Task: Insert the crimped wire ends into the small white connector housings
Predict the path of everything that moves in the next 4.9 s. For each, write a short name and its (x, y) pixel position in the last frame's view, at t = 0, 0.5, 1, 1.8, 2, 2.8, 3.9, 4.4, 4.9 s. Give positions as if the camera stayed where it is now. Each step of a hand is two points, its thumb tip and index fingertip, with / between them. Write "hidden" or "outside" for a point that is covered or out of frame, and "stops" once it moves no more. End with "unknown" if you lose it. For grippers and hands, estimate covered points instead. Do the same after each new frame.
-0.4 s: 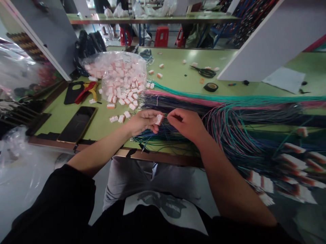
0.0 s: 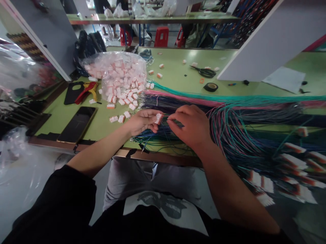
white connector housing with wires: (158, 119) (158, 119) (161, 115) (176, 115) (178, 120) (173, 117) (174, 120) (170, 113) (169, 115)
left hand: (159, 120)/(163, 115) (159, 120)/(164, 115) (161, 117)/(163, 113) (180, 114)/(180, 112) (181, 123)/(182, 118) (177, 120)/(174, 118) (179, 119)/(175, 122) (171, 107)/(175, 113) (171, 109)/(178, 113)
right hand: (169, 118)/(167, 120) (171, 118)/(169, 120) (174, 120)/(170, 120) (179, 124)/(181, 126) (183, 132)/(181, 133) (249, 54)/(240, 54) outside unknown

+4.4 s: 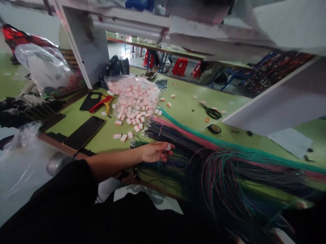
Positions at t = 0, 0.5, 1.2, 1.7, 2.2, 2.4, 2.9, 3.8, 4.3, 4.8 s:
white connector housing with wires: (168, 147) (167, 149) (170, 158) (170, 162) (170, 162) (170, 163) (172, 165) (167, 149) (163, 147) (164, 146)
blue-handled pick tool: hidden (202, 154) (195, 156) (186, 162) (184, 162) (184, 162) (194, 160) hidden hidden hidden
left hand: (170, 143)/(172, 148) (169, 144)/(175, 149) (171, 164)/(175, 157) (169, 173)/(176, 162) (172, 172)/(178, 165) (174, 171)/(179, 167) (176, 169)/(177, 168) (168, 149)/(170, 148) (164, 146)/(169, 144) (164, 146)/(167, 144)

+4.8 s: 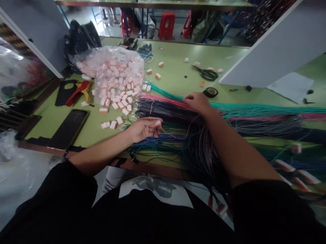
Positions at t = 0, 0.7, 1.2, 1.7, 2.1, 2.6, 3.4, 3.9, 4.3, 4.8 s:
teal crimped wire: hidden hidden (202, 92) (205, 82) (163, 128) (169, 126) (169, 125) (168, 125) (168, 125) (175, 127)
left hand: (158, 123)/(162, 120) (161, 124)/(163, 121) (159, 122)/(161, 119) (161, 123)/(161, 120) (161, 126)/(162, 119) (162, 124)/(162, 118) (163, 125)/(164, 119) (163, 126)/(164, 118) (165, 128)/(164, 121) (163, 116)/(165, 122)
right hand: (186, 100)/(183, 101) (183, 99)/(181, 100) (196, 87)/(191, 90) (208, 82)/(199, 86) (161, 129)/(156, 130) (174, 126)/(171, 128) (171, 124)/(170, 128) (171, 126)/(170, 128) (167, 125)/(165, 127) (189, 128)/(185, 119)

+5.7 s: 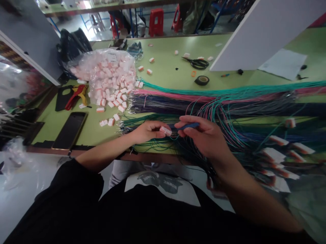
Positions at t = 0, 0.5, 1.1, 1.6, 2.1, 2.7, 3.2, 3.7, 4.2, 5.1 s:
blue-handled pick tool: (188, 126) (182, 129) (181, 131) (181, 131) (180, 134) (179, 131) (176, 127) (249, 100) (181, 126) (181, 127)
teal crimped wire: (175, 122) (177, 115) (177, 116) (177, 117) (178, 120) hidden hidden (174, 114) (174, 111) (175, 112)
left hand: (170, 137)/(170, 131) (171, 139)/(170, 135) (171, 141)/(170, 137) (171, 141)/(170, 138) (170, 141)/(168, 141) (172, 137)/(167, 138) (170, 131)/(165, 135) (171, 137)/(168, 137) (171, 137)/(169, 133) (172, 137)/(169, 135)
right hand: (179, 127)/(176, 119) (173, 130)/(171, 129) (171, 130)/(170, 131) (171, 132)/(170, 133) (169, 135)/(167, 136) (168, 131)/(169, 134) (165, 127)/(168, 129) (221, 99)/(217, 111) (173, 127)/(173, 129) (170, 128)/(171, 131)

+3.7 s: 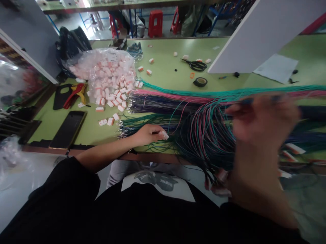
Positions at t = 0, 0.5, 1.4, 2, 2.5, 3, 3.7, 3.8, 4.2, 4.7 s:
white connector housing with wires: (164, 135) (165, 131) (165, 132) (165, 132) (165, 133) (163, 134) (162, 132) (162, 132) (164, 127) (157, 116)
blue-handled pick tool: (246, 102) (180, 126) (180, 127) (179, 128) (179, 130) (177, 135) (178, 132) (178, 133) (181, 122) (195, 109)
teal crimped wire: (173, 114) (173, 111) (175, 112) (175, 112) (175, 113) (174, 114) (172, 113) (172, 113) (170, 112) (166, 111)
left hand: (170, 137)/(166, 137) (170, 136)/(168, 133) (171, 136)/(168, 134) (171, 136)/(168, 135) (169, 138)/(167, 136) (169, 140)/(166, 137) (169, 136)/(164, 136) (169, 137)/(164, 136) (170, 128)/(165, 130) (159, 117)/(158, 116)
right hand: (219, 100)/(215, 111) (172, 126)/(172, 128) (170, 128)/(170, 131) (169, 128)/(169, 130) (169, 131)/(168, 133) (167, 136)/(166, 136) (167, 132)/(167, 135) (166, 132)/(166, 136) (167, 124)/(168, 126) (200, 99)/(205, 102)

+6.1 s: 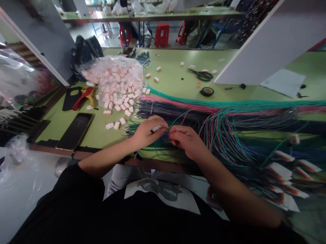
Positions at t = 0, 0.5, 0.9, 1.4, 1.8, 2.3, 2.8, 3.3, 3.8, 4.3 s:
white connector housing with wires: (157, 128) (157, 130) (156, 131) (155, 131) (155, 132) (157, 135) (157, 131) (156, 132) (156, 134) (164, 124)
left hand: (165, 127)/(167, 130) (164, 128)/(168, 130) (164, 128)/(167, 130) (164, 128)/(168, 131) (163, 128)/(168, 131) (162, 130)/(169, 130) (164, 128)/(169, 128) (163, 129)/(167, 131) (162, 129)/(168, 132) (165, 123)/(170, 121)
right hand: (169, 135)/(172, 141) (171, 133)/(172, 138) (169, 133)/(170, 139) (168, 133)/(170, 140) (167, 134)/(170, 141) (164, 135)/(167, 142) (170, 132)/(169, 137) (169, 134)/(170, 142) (166, 134)/(168, 142) (174, 130)/(171, 134)

